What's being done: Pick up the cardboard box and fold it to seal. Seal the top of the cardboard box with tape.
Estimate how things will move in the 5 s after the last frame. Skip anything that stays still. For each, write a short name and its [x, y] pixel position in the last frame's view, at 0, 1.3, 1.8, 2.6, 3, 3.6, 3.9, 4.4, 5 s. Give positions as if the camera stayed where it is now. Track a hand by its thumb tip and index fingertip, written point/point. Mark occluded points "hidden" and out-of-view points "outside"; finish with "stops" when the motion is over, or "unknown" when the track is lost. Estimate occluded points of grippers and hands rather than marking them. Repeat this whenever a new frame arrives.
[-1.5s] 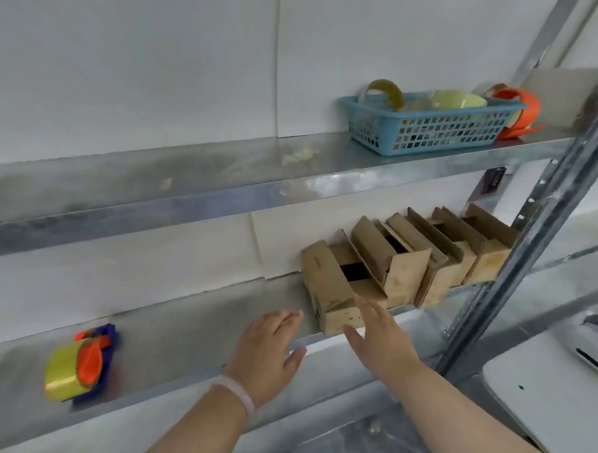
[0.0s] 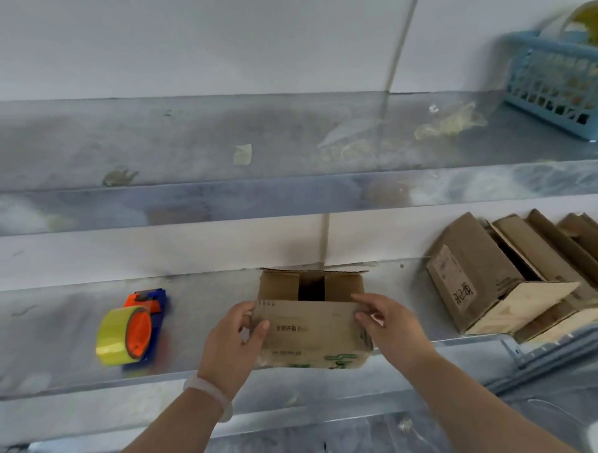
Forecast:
small brown cardboard box: [311, 319] [299, 316] [297, 318] [300, 328] [307, 321] stops
blue and orange tape dispenser with yellow roll: [133, 329] [133, 329] [135, 322] [308, 270] [333, 276] [311, 289] [306, 292] [311, 291] [316, 289]
left hand: [267, 321]/[263, 310] [258, 318]/[258, 298] [142, 325]/[127, 325] [284, 283]/[299, 276] [293, 297]/[296, 287] [251, 270]/[262, 268] [263, 280]/[275, 282] [265, 287]/[270, 289] [253, 287]/[258, 289]
right hand: [356, 313]/[350, 294] [304, 331]/[304, 293] [302, 328]/[309, 308] [337, 270]/[311, 270] [358, 269]/[346, 247] [323, 288]/[310, 258] [317, 290]/[300, 261] [319, 291]/[302, 264] [326, 287]/[309, 264]

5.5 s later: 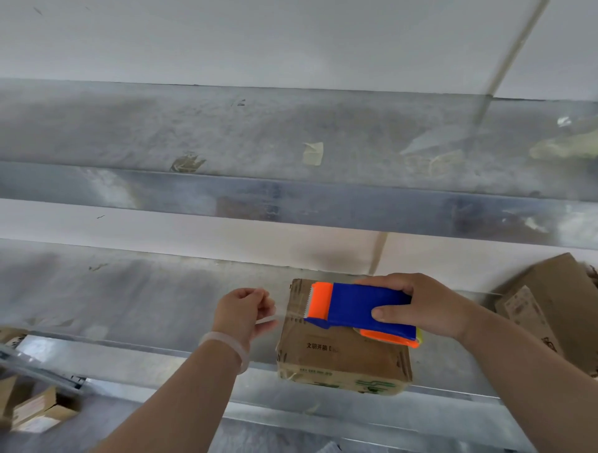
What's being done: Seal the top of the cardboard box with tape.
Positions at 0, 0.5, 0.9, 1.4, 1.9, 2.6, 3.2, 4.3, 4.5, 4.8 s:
small brown cardboard box: [343, 340] [343, 340] [344, 338] [345, 336] [346, 333] [359, 332] [362, 333] [319, 327] stops
blue and orange tape dispenser with yellow roll: [363, 312] [356, 312] [356, 312] [358, 312] [407, 315] [436, 331] [444, 336] [418, 332] stops
left hand: [261, 294]/[268, 296] [279, 308]/[282, 318] [287, 317]/[278, 320] [292, 293]/[292, 280] [291, 293]/[290, 278] [326, 305]/[308, 267] [354, 335]/[351, 297] [352, 338]/[346, 292] [340, 325]/[345, 293] [344, 313]/[342, 285]
right hand: [371, 310]/[354, 281] [361, 308]/[346, 279] [361, 307]/[347, 280] [359, 308]/[346, 281] [414, 316]/[398, 287] [445, 331]/[422, 302] [461, 341]/[437, 307] [427, 336]/[413, 305] stops

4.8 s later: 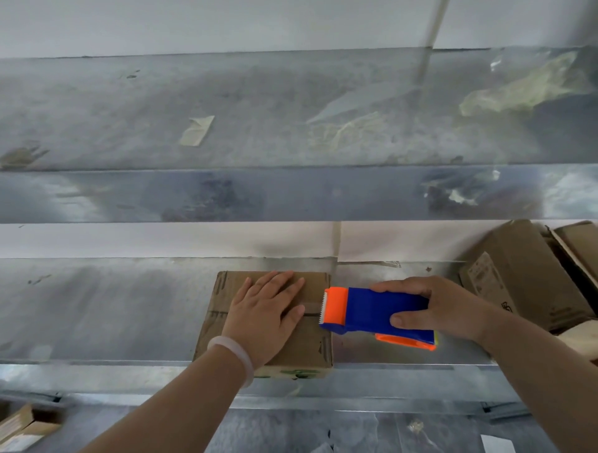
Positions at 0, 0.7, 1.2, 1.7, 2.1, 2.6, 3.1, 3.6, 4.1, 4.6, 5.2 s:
blue and orange tape dispenser with yellow roll: [378, 315] [418, 316] [392, 326] [414, 298] [389, 311] [368, 320] stops
left hand: [302, 303]/[301, 272] [300, 295]/[295, 262] [302, 297]/[295, 263] [300, 294]/[294, 263] [288, 290]/[292, 266] [271, 324]/[272, 283] [265, 325]/[269, 285] [268, 324]/[270, 286] [249, 336]/[263, 307] [240, 335]/[247, 301] [248, 300]/[211, 263]
right hand: [388, 317]/[374, 285] [430, 319]/[406, 285] [381, 329]/[364, 298] [404, 316]/[394, 277] [369, 354]/[362, 310] [339, 304]/[331, 300] [332, 304]/[331, 318] [329, 305]/[338, 293] [282, 347]/[283, 307] [287, 347]/[304, 313] [283, 304]/[334, 273]

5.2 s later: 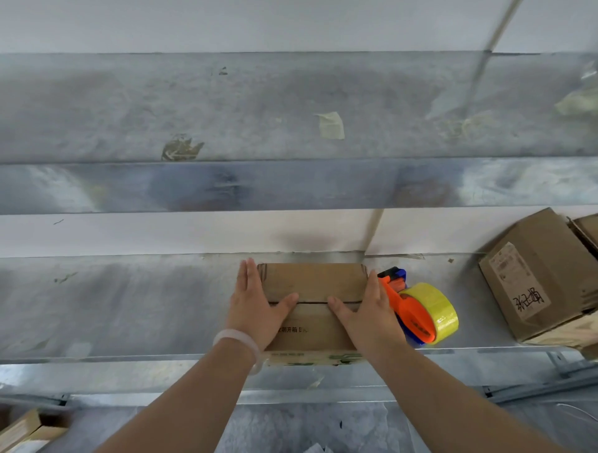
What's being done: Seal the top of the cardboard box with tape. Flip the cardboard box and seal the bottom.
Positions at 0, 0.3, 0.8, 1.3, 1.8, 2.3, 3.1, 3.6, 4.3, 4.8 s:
small brown cardboard box: [312, 313] [311, 313] [308, 312] [303, 307] [325, 302] stops
blue and orange tape dispenser with yellow roll: [417, 308] [417, 308] [417, 308] [417, 308] [417, 308] [428, 309] [470, 297] [445, 324] [423, 346] [442, 353]
left hand: [294, 291]/[252, 256] [274, 289]/[252, 263] [251, 292]/[251, 272] [272, 322]/[253, 286] [321, 331]/[281, 291] [431, 303]/[427, 307] [425, 304]/[438, 303] [359, 275]/[376, 283] [321, 312]/[326, 318] [256, 330]/[263, 335]
right hand: [329, 295]/[372, 264] [352, 291]/[362, 271] [347, 287]/[365, 269] [333, 305]/[358, 275] [418, 292]/[427, 258] [429, 327]/[435, 299] [498, 289]/[447, 285] [445, 319]/[431, 290] [429, 363]/[403, 326] [458, 381]/[418, 334]

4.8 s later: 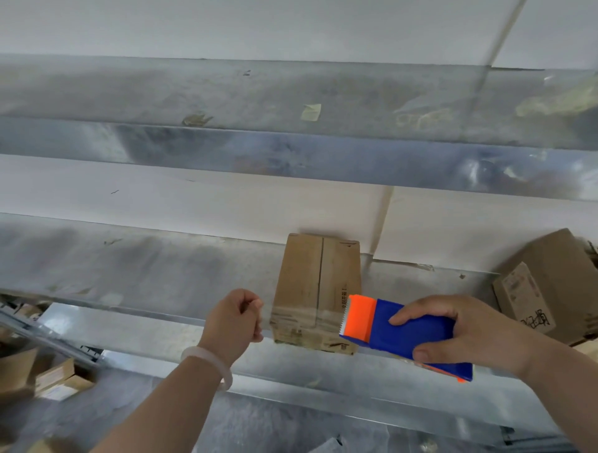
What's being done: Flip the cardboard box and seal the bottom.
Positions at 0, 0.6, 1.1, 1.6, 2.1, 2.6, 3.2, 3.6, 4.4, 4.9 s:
blue and orange tape dispenser with yellow roll: [406, 334] [392, 330] [393, 331] [441, 339] [429, 344] [445, 347] [450, 344] [440, 359] [416, 308] [409, 310]
left hand: [254, 304]/[259, 308] [260, 312]/[269, 319] [315, 320]/[319, 304] [317, 326]/[321, 311] stops
right hand: [419, 363]/[393, 321] [393, 352]/[375, 318] [395, 352]/[375, 318] [449, 360]/[421, 325] [415, 361]/[398, 332] [439, 367]/[418, 333] [453, 364]/[427, 330] [422, 370]/[406, 332] [406, 359]/[397, 320] [361, 314]/[356, 316]

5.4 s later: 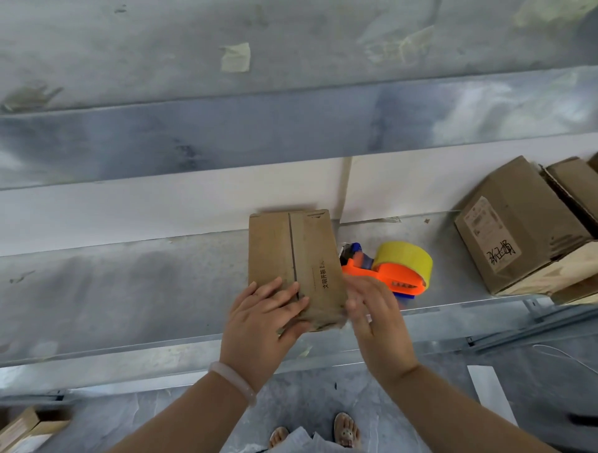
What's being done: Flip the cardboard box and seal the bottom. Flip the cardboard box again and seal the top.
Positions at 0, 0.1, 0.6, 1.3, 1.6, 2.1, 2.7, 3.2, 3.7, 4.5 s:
small brown cardboard box: [295, 270] [295, 270] [294, 270] [296, 269] [295, 269] [294, 269] [294, 279] [258, 299] [259, 301] [277, 275]
left hand: [307, 320]/[304, 301] [307, 319]/[303, 303] [278, 322]/[288, 295] [286, 294]/[241, 273] [272, 292]/[259, 273] [279, 298]/[258, 274] [256, 306]/[258, 289] [205, 291]/[191, 277] [215, 301]/[196, 268] [277, 303]/[239, 264]
right hand: [348, 295]/[341, 276] [325, 316]/[320, 295] [336, 311]/[324, 293] [314, 300]/[329, 267] [319, 294]/[331, 270] [313, 300]/[330, 273] [325, 298]/[324, 278] [309, 286]/[331, 259] [295, 275]/[304, 241] [404, 278]/[419, 231]

